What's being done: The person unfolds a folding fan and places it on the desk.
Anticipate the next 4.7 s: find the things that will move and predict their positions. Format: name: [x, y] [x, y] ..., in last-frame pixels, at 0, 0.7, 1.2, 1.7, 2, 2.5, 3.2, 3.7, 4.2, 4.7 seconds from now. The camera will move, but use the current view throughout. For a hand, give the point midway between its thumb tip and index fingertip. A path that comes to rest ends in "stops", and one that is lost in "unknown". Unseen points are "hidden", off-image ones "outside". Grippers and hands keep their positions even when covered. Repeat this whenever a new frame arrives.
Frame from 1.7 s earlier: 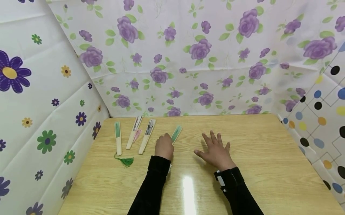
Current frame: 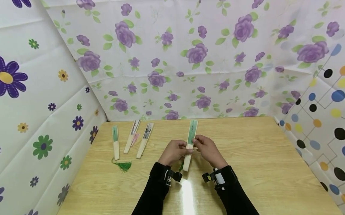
green folding fan with green tassel: [190, 145] [191, 144] [191, 143] [191, 141] [191, 140] [191, 139] [191, 138] [190, 136] stops
left hand: [188, 150] [188, 150] [188, 149] [189, 146] [189, 146] [188, 145] [187, 143] [186, 141] stops

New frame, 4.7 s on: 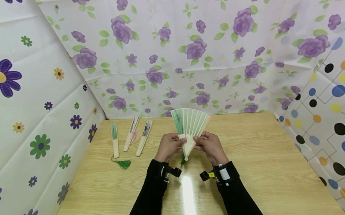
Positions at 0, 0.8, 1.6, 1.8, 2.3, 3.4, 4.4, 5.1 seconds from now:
green folding fan with green tassel: [189, 131] [188, 129] [188, 127] [188, 127] [188, 127] [188, 125] stops
left hand: [184, 138] [182, 139] [182, 135] [181, 135] [181, 135] [179, 136] [178, 133] [177, 132]

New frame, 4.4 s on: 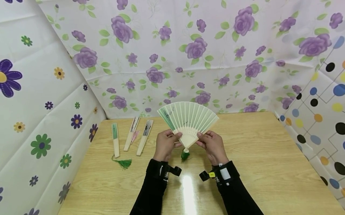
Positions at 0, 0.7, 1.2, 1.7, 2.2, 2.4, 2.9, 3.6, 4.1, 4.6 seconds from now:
green folding fan with green tassel: [188, 123] [187, 122] [188, 121] [187, 120] [187, 120] [187, 119] stops
left hand: [179, 132] [178, 131] [176, 134] [174, 135] [177, 132] [173, 134] stops

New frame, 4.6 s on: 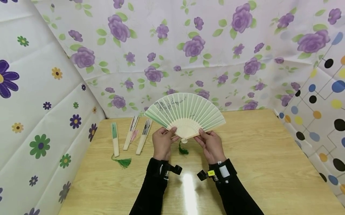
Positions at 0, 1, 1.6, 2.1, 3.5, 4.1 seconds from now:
green folding fan with green tassel: [185, 115] [184, 113] [185, 112] [185, 112] [195, 112] [221, 114]
left hand: [170, 132] [168, 131] [169, 130] [170, 129] [180, 129] [205, 127]
right hand: [197, 128] [198, 129] [198, 128] [198, 128] [207, 128] [228, 130]

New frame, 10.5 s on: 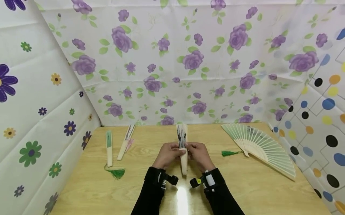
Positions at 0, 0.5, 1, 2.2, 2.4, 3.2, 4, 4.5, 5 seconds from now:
white folding fan with bamboo and butterfly painting: [183, 149] [184, 147] [184, 146] [184, 143] [183, 142] [183, 140] [183, 138] stops
left hand: [183, 149] [183, 147] [183, 146] [180, 145] [180, 144] [177, 143] [175, 142] stops
right hand: [181, 143] [183, 143] [184, 142] [186, 141] [186, 141] [189, 140] stops

